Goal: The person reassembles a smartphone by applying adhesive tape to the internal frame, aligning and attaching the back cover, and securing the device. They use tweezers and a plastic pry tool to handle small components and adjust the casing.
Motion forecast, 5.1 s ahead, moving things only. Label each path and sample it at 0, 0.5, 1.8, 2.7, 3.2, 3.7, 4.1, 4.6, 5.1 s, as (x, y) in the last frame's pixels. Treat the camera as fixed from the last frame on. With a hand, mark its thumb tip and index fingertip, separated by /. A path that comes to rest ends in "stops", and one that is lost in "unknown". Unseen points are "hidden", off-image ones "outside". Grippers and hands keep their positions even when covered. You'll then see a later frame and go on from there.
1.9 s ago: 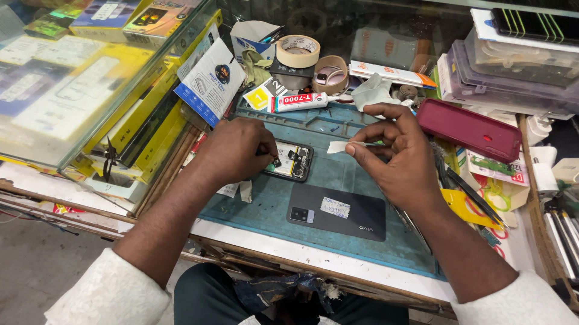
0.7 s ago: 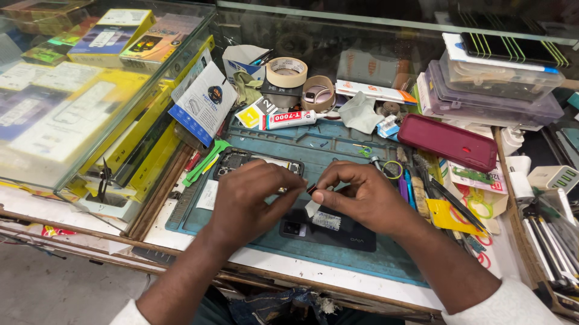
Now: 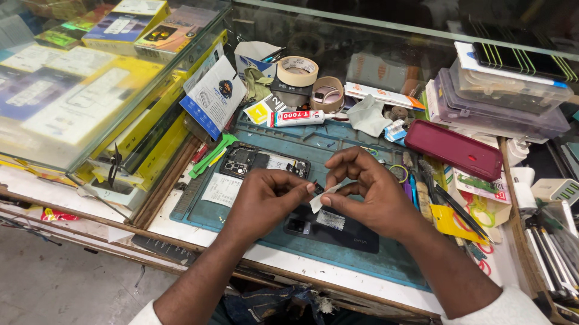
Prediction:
strip of masking tape: (321, 199) (320, 197) (319, 214) (315, 209) (273, 168) (268, 169) (271, 169) stops
left hand: (310, 189)/(311, 193) (311, 190)/(312, 196) (306, 224)/(303, 209) (286, 226)/(281, 205) (244, 174)/(244, 167) (248, 183)/(255, 172) (249, 192)/(262, 180) stops
right hand: (326, 202)/(329, 169) (324, 196)/(331, 167) (317, 220)/(314, 176) (318, 211)/(320, 173) (272, 165)/(262, 137) (267, 169)/(257, 142) (267, 169)/(257, 142) (270, 150)/(264, 134) (274, 163)/(264, 137)

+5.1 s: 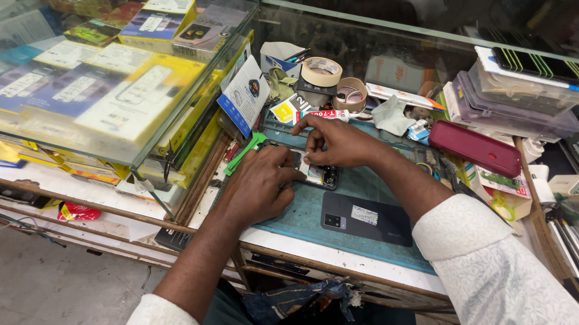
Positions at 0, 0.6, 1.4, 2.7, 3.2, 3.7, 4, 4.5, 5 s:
left hand: (285, 191)/(299, 179) (284, 189)/(298, 178) (285, 190)/(299, 177) (289, 185)/(296, 176) (292, 189)/(300, 178) (294, 190)/(304, 178) (294, 187)/(303, 174) (290, 178)/(293, 144) (275, 149)/(265, 113)
right hand: (306, 162)/(296, 136) (312, 161)/(298, 133) (310, 162)/(306, 134) (308, 155)/(308, 142) (313, 152)/(308, 141) (325, 166)/(315, 144) (333, 182)/(319, 146) (333, 194)/(327, 150) (373, 192)/(363, 141)

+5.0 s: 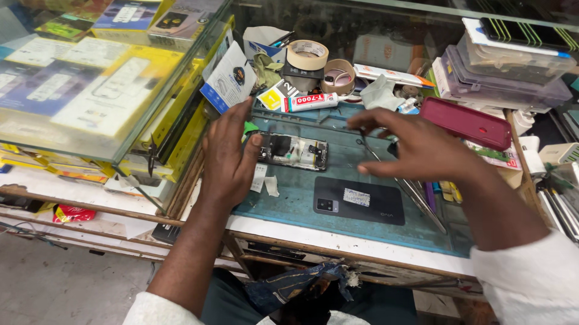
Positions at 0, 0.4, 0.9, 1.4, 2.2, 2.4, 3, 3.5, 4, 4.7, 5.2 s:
dark Vivo back cover: (358, 200) (358, 200) (358, 200) (358, 200) (359, 203) (360, 204) (366, 223) (327, 165) (314, 120) (314, 101) (305, 110)
hollow black phone frame: hidden (347, 200) (345, 202) (355, 192) (365, 132) (366, 126) (321, 117) (310, 125) stops
left hand: (260, 135)/(248, 100) (266, 139)/(264, 119) (271, 162)/(267, 123) (255, 130)/(258, 116) (335, 225)/(328, 170) (333, 223)/(331, 168) (329, 231)/(325, 224) (292, 169)/(287, 167) (271, 172)/(262, 152) (267, 168)/(257, 157) (261, 165)/(254, 159)
right hand: (361, 173)/(350, 122) (390, 230)/(373, 179) (381, 235)/(363, 180) (391, 228)/(372, 173) (396, 175)/(391, 121) (398, 168)/(400, 112) (350, 147)/(344, 103) (349, 189)/(320, 149) (330, 142)/(325, 103) (329, 128)/(323, 84) (331, 114)/(323, 104)

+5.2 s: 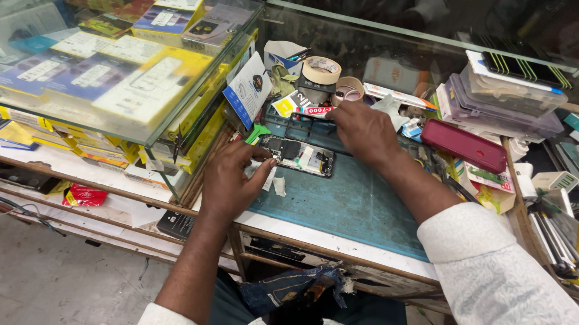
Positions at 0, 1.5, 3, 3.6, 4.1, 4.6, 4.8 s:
opened smartphone body: (295, 155) (295, 155) (292, 155) (307, 163) (326, 176) stops
dark Vivo back cover: (315, 118) (325, 134) stops
crumpled tape scrap: (280, 186) (280, 186) (280, 186) (280, 186) (280, 186) (275, 183) (269, 168)
left hand: (271, 163)/(265, 157) (266, 160)/(261, 154) (253, 166)/(256, 138) (259, 171)/(268, 137) (273, 181)/(287, 160) (273, 179)/(275, 175) (264, 167)/(265, 163)
right hand: (338, 124)/(332, 115) outside/(394, 297) (325, 184)/(335, 149) (336, 189)/(344, 152) (355, 204)/(361, 180) (311, 211)/(295, 205) (303, 206)/(302, 203)

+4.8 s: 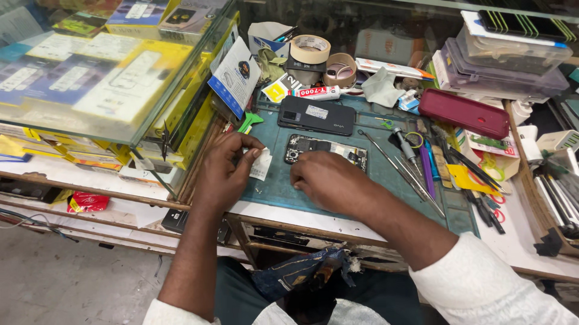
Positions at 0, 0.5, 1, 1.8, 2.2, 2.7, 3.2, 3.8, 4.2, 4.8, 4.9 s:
crumpled tape scrap: (264, 153) (176, 240) hidden hidden hidden hidden hidden hidden hidden hidden hidden
small black speaker module: (360, 159) (360, 159) (360, 159) (360, 159) (360, 159) (356, 144) (349, 112) (337, 111) (330, 99) stops
left hand: (258, 153)/(259, 148) (169, 236)/(165, 222) (177, 261)/(175, 248) (325, 92)/(320, 88) (321, 108)/(319, 101) (316, 136)/(319, 118) (293, 107)/(294, 89) (287, 121)/(291, 97) (289, 122)/(289, 112) (292, 126)/(294, 121) (295, 125)/(296, 121)
right hand: (301, 187)/(300, 185) (230, 264)/(234, 251) (301, 215)/(294, 209) (358, 147)/(351, 144) (357, 157)/(350, 151) (353, 142)/(355, 141) (355, 106)/(355, 109) (347, 106)/(346, 105) (338, 127)/(339, 116) (316, 141)/(314, 132) (318, 135)/(316, 126)

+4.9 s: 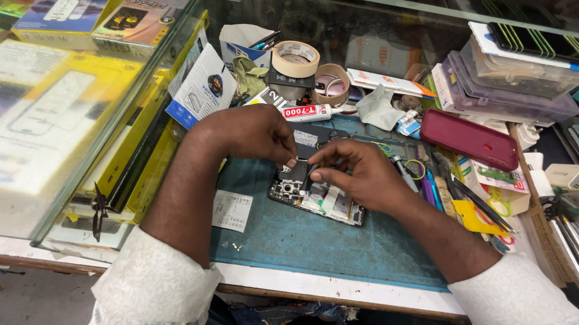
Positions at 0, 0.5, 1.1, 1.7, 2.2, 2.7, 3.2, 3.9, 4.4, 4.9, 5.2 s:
opened smartphone body: (317, 197) (317, 197) (315, 191) (333, 170) (342, 163) (344, 174) (348, 177) (345, 176) (332, 145) (357, 128) (354, 128)
black motherboard cover plate: (290, 181) (286, 142) (282, 144) (282, 144) (282, 144) (282, 144) (282, 144) (282, 144) (282, 144) hidden hidden
left hand: (286, 166)/(287, 159) (279, 119)/(276, 115) (275, 128)/(271, 118) (308, 105)/(298, 118) (328, 134)/(331, 138) (337, 140)/(331, 147) (340, 146)/(340, 148) (339, 143)/(334, 148) (323, 111)/(323, 123) (355, 146)/(358, 119) (352, 150)/(357, 135)
right hand: (315, 179)/(311, 166) (328, 173)/(325, 153) (319, 223)/(317, 170) (344, 205)/(342, 141) (343, 189)/(355, 135) (351, 155)/(346, 165) (352, 157)/(347, 165) (350, 155)/(346, 165) (330, 191)/(350, 119) (356, 158)/(354, 118) (352, 159)/(353, 117)

